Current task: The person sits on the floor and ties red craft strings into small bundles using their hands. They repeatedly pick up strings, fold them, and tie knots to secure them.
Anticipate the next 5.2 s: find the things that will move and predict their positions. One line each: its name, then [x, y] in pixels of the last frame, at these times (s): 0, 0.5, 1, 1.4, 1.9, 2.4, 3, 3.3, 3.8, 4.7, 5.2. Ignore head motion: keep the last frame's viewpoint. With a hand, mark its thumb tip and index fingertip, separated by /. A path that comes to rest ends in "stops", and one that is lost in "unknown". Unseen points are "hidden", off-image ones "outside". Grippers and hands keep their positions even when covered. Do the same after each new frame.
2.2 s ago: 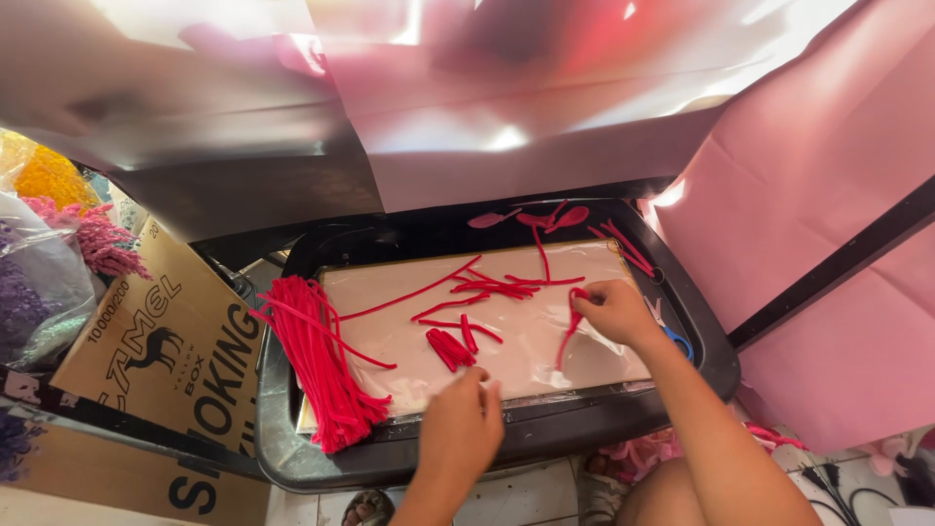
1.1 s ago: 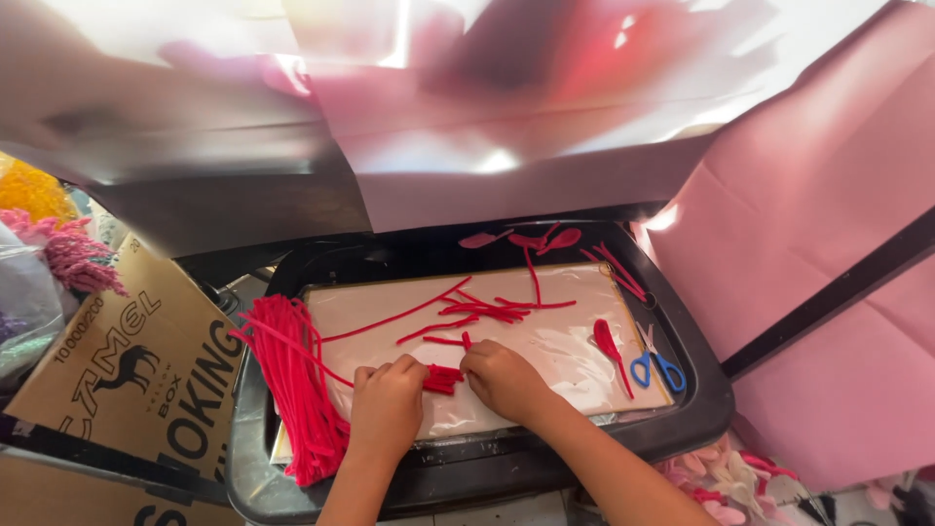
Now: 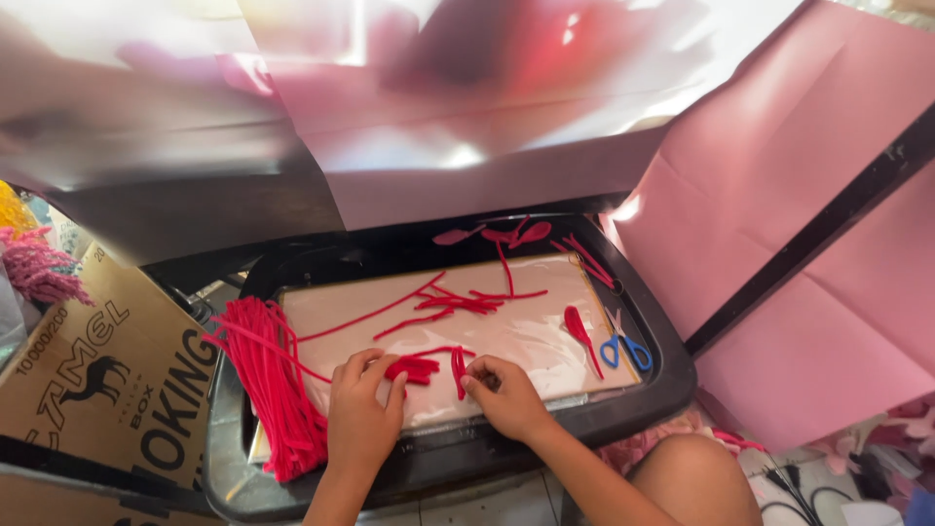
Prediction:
few short red pipe-cleaner pieces: [459, 371] [461, 391] [463, 348] [466, 344] [461, 359] [483, 358] [472, 355] stops
long red pipe cleaner: [289, 361] [289, 361] [289, 361] [289, 361] [289, 361] [289, 361] [398, 322] [444, 337] [437, 372] [486, 373] [488, 376]
left hand: [402, 377]/[399, 358] [464, 372]/[469, 366] [453, 344]/[464, 345] [468, 348]/[478, 343] [465, 366]/[480, 365] [345, 366]/[361, 337] [425, 365]/[433, 351] [446, 373]/[458, 361] [422, 351]/[431, 336] [486, 384]/[501, 377] [490, 388]/[509, 382]
right hand: [464, 379]/[467, 386] [463, 382]/[468, 400] [485, 343]/[485, 355] [470, 366]/[471, 372] [465, 380]/[472, 392] [494, 368]/[501, 378] [460, 365]/[455, 328] [466, 381]/[453, 359] [464, 394]/[455, 405] [495, 318]/[480, 327] [493, 324]/[480, 333]

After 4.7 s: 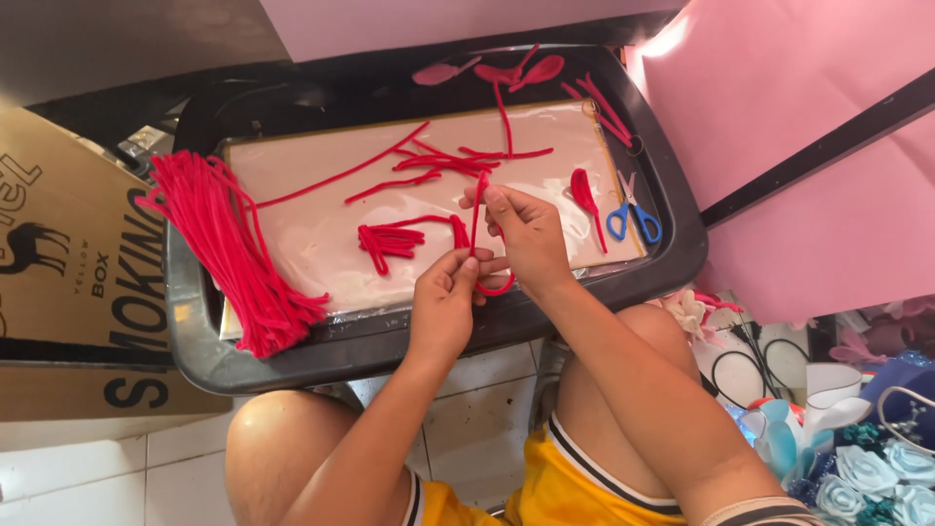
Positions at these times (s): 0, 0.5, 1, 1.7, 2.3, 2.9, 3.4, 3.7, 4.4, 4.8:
few short red pipe-cleaner pieces: [459, 234] [459, 234] [459, 234] [459, 234] [459, 234] [459, 234] [459, 234] [463, 241] [466, 242] [463, 284]
long red pipe cleaner: [475, 254] [478, 258] [477, 256] [477, 280] [436, 256] [402, 255] [351, 218] [397, 231] [391, 232] [419, 244]
left hand: [474, 259]/[491, 252] [479, 264]/[500, 259] [481, 267]/[501, 261] [455, 235]/[452, 222] [414, 221]/[416, 221] [355, 210]/[363, 211] [365, 217]/[387, 214] [416, 225]/[424, 214] [420, 231]/[421, 223] [445, 246]/[444, 238]
right hand: [488, 187]/[469, 198] [484, 194]/[469, 204] [480, 195]/[465, 196] [449, 233]/[446, 247] [438, 252]/[444, 284] [443, 276]/[462, 314] [445, 275]/[464, 290] [470, 236]/[474, 222] [478, 245]/[472, 230] [470, 278]/[471, 274]

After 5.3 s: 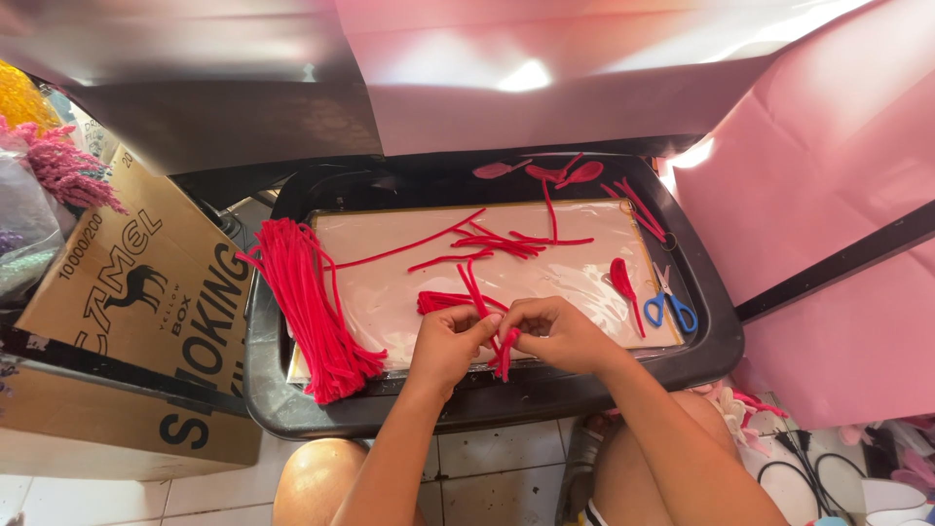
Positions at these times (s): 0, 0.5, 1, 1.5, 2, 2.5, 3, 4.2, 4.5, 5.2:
few short red pipe-cleaner pieces: [505, 348] [496, 329] [505, 344] [464, 343] [463, 352] [493, 345] [491, 371] [520, 387] [525, 384] [524, 393]
long red pipe cleaner: [482, 316] [465, 303] [461, 302] [425, 292] [432, 296] [442, 296] [480, 321] [500, 329] stops
medium red pipe cleaner: [491, 301] [491, 301] [491, 301] [491, 301] [483, 266] [484, 303] [501, 318] [506, 305] stops
left hand: [501, 319]/[500, 316] [484, 304]/[483, 310] [469, 298]/[471, 298] [438, 285]/[442, 288] [452, 292]/[457, 292] [449, 286]/[464, 283] [500, 318]/[509, 318] [512, 324]/[520, 321] stops
right hand: [503, 340]/[498, 338] [497, 320]/[492, 323] [506, 340]/[511, 340] [513, 303]/[509, 294] [523, 295]/[509, 290] [516, 303]/[503, 307] [497, 296]/[486, 302] [509, 288]/[493, 288] stops

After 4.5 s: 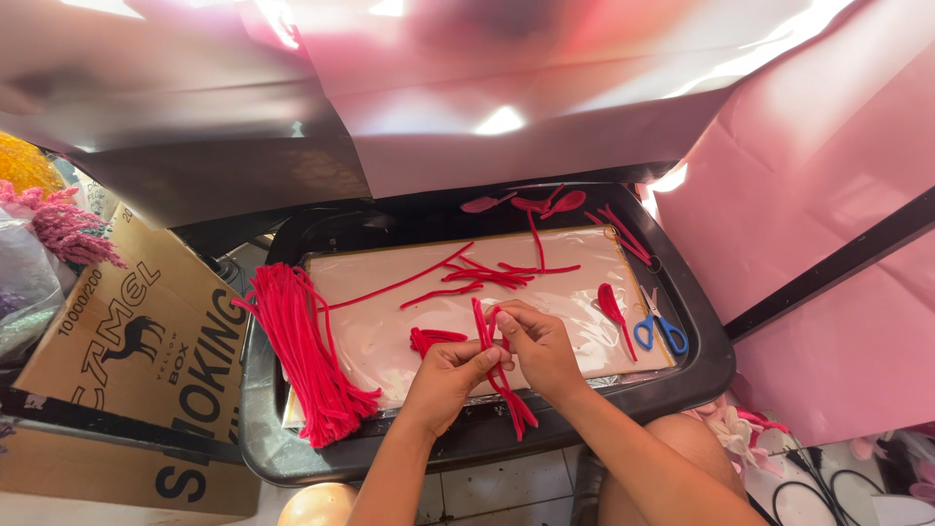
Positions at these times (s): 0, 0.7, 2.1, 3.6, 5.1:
few short red pipe-cleaner pieces: [519, 413] [518, 423] [501, 443] [507, 333] [493, 378]
long red pipe cleaner: [491, 359] [494, 364] [478, 380] [465, 378] [462, 375]
medium red pipe cleaner: [491, 336] [490, 341] [478, 380] [465, 378] [462, 374]
left hand: [503, 350]/[511, 350] [507, 352]/[515, 355] [498, 364]/[477, 370] [484, 349]/[463, 362] [453, 336]/[481, 340]
right hand: [497, 313]/[481, 318] [493, 318]/[479, 324] [506, 328]/[492, 337] [502, 330]/[486, 335] [508, 365]/[508, 372]

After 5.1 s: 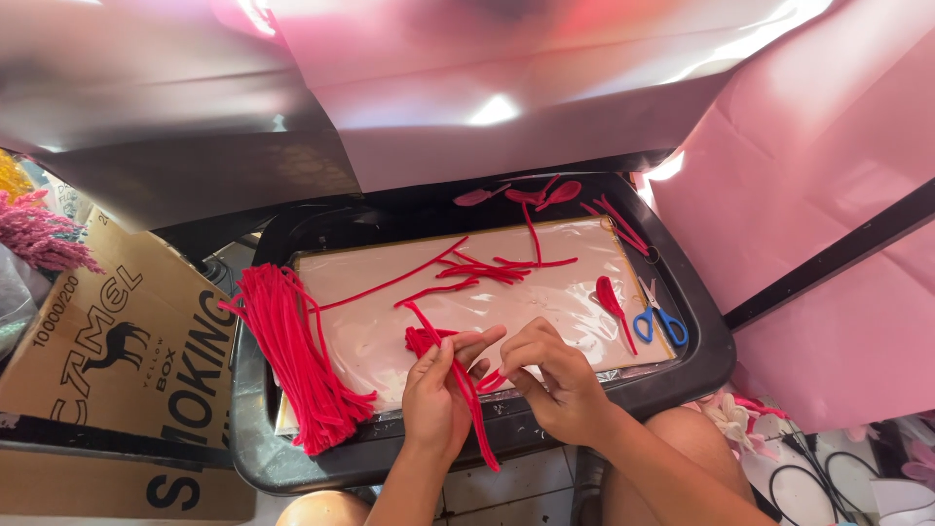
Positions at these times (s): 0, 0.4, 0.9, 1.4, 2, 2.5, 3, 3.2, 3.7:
few short red pipe-cleaner pieces: [491, 381] [485, 391] [493, 397] [484, 399] [475, 391] [479, 384] [486, 371] stops
long red pipe cleaner: [459, 377] [469, 380] [475, 378] [473, 372] [468, 374] [477, 378] [487, 374] stops
medium red pipe cleaner: [459, 377] [469, 380] [475, 378] [473, 372] [468, 374] [477, 378] [487, 374] stops
left hand: [448, 337]/[478, 340] [457, 341]/[496, 339] [480, 348]/[515, 350] [481, 349]/[514, 348] [462, 340]/[497, 332] [478, 344]/[511, 336] [480, 346]/[506, 327] [488, 350]/[511, 334] [476, 345]/[504, 330]
right hand: [507, 367]/[507, 375] [506, 379]/[499, 392] [516, 379]/[510, 396] [507, 389]/[496, 406] [485, 388]/[482, 383] [486, 380]/[481, 377] [494, 371]/[492, 370] stops

